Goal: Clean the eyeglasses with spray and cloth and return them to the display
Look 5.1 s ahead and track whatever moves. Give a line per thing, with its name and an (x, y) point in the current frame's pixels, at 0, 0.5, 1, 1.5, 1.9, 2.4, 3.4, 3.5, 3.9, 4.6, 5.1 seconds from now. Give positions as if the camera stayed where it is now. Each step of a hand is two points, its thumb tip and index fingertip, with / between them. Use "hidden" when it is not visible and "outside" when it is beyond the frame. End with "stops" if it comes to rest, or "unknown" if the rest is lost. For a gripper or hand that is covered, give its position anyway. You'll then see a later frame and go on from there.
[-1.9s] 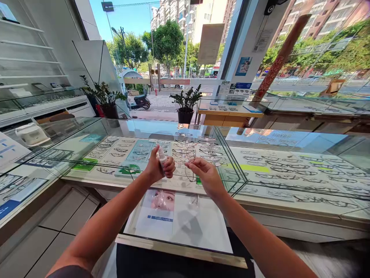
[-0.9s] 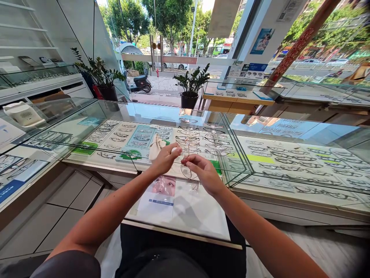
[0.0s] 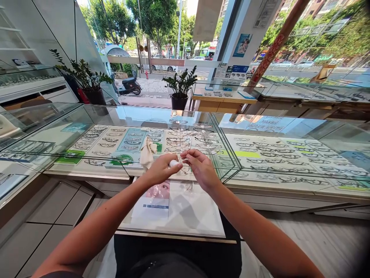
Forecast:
small white spray bottle: (174, 164) (144, 140) (124, 135) stops
beige cleaning cloth: (147, 153) (147, 153) (147, 153) (147, 153) (147, 153) (149, 157) (167, 161) (178, 164) (181, 171) (184, 174) (185, 173)
left hand: (185, 163)/(173, 168) (145, 131)/(148, 143) (131, 134)/(127, 136) (132, 137)/(128, 137) (135, 135)/(128, 127) (149, 145)/(147, 141) (171, 143)/(167, 146) (176, 147)/(172, 149) (184, 156)/(181, 158) (188, 164)/(186, 171) (192, 169)/(190, 166)

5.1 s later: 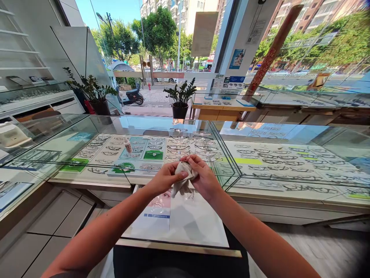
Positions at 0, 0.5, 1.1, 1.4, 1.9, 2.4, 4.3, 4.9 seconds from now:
thin metal-rimmed eyeglasses: (185, 170) (183, 169) (182, 170) (183, 170) (182, 161) (180, 172) (187, 165) (185, 166)
beige cleaning cloth: (183, 179) (178, 184) (178, 182) (176, 177) (174, 170) (170, 171) (151, 156) (149, 168)
left hand: (190, 176)/(189, 172) (183, 163)/(187, 167) (181, 161)/(185, 166) (184, 167)/(186, 163) (172, 152)/(171, 163) (174, 155)/(173, 165) (138, 136)/(140, 138) (139, 139)/(138, 135)
right hand: (188, 159)/(189, 160) (187, 162)/(186, 164) (185, 161)/(183, 163) (185, 161)/(183, 163) (189, 158)/(187, 163) (178, 167)/(177, 172) (190, 158)/(189, 165) (188, 160)/(187, 165)

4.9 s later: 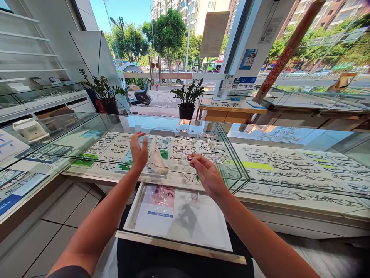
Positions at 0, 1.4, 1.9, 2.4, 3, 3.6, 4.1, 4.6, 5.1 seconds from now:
thin metal-rimmed eyeglasses: (190, 165) (194, 163) (198, 135) (185, 120) (194, 124) (191, 121) stops
left hand: (145, 137)/(145, 134) (142, 138)/(127, 128) (198, 152)/(196, 120) (180, 128)/(167, 103) (179, 132)/(170, 107) (177, 130)/(165, 107) (179, 131)/(166, 105) (180, 131)/(167, 106) (182, 132)/(168, 105)
right hand: (193, 160)/(192, 165) (199, 155)/(200, 163) (205, 131)/(207, 144) (209, 136)/(212, 110) (212, 133)/(216, 111) (211, 133)/(220, 111) (214, 131)/(220, 112) (212, 131)/(218, 112) (209, 131)/(212, 114)

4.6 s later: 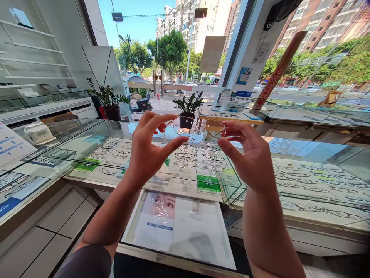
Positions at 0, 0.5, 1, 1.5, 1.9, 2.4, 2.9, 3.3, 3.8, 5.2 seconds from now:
left hand: (189, 139)/(179, 119) (191, 140)/(180, 118) (184, 134)/(178, 115) (181, 131)/(174, 114) (184, 131)/(173, 119) (187, 132)/(173, 120) (189, 133)/(175, 120) (187, 132)/(173, 120) (187, 132)/(173, 119) (184, 129)/(169, 114)
right hand: (216, 140)/(220, 124) (213, 140)/(215, 125) (215, 138)/(222, 125) (213, 137)/(221, 126) (215, 136)/(222, 124) (213, 135)/(215, 124) (212, 136)/(213, 124) (214, 135)/(218, 122) (214, 136)/(222, 123) (220, 132)/(218, 119)

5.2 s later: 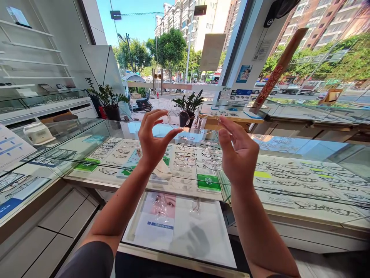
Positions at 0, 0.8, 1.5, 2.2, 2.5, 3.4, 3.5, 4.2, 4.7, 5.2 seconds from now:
thin metal-rimmed eyeglasses: (193, 121) (191, 123) (195, 129) (186, 144) (185, 130) (182, 136) (182, 136) (185, 131) stops
thin-rimmed eyeglasses with dark temple tips: hidden hidden hidden hidden hidden (182, 133) (182, 133) (184, 130) (185, 128) (190, 138)
left hand: (183, 129)/(168, 113) (186, 133)/(172, 115) (186, 134)/(170, 115) (188, 138)/(188, 146) (173, 140)/(169, 145) (170, 149)/(165, 152) (170, 150)/(165, 152) (170, 149)/(165, 152) (170, 148)/(166, 152) (188, 130)/(187, 136)
right hand: (219, 131)/(218, 118) (226, 127)/(216, 124) (219, 128)/(211, 127) (191, 147)/(187, 147) (193, 135)/(193, 136) (187, 140)/(187, 142) (187, 141)/(187, 143) (184, 136)/(187, 136) (193, 128)/(191, 128) (195, 138)/(190, 138)

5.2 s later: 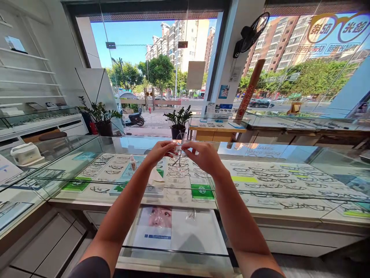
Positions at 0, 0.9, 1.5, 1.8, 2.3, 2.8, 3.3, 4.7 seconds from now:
thin-rimmed eyeglasses with dark temple tips: (180, 150) (181, 152) (181, 149) (183, 149) (179, 153) (176, 154) (182, 160) (188, 158)
small white spray bottle: (133, 163) (133, 163) (133, 163) (133, 163) (133, 163) (133, 163) (133, 163) (143, 144)
left hand: (177, 143)/(177, 148) (183, 151)/(176, 152) (180, 152)/(170, 154) (178, 154)/(169, 159) (178, 153)/(174, 149) (171, 147)/(170, 148) (169, 149)/(169, 149) (138, 129)/(136, 138)
right hand: (184, 150)/(180, 150) (181, 152)/(182, 154) (190, 145)/(190, 148) (194, 143)/(195, 145) (181, 152)/(181, 154) (179, 155)/(180, 158) (181, 154)/(181, 158) (190, 145)/(188, 150)

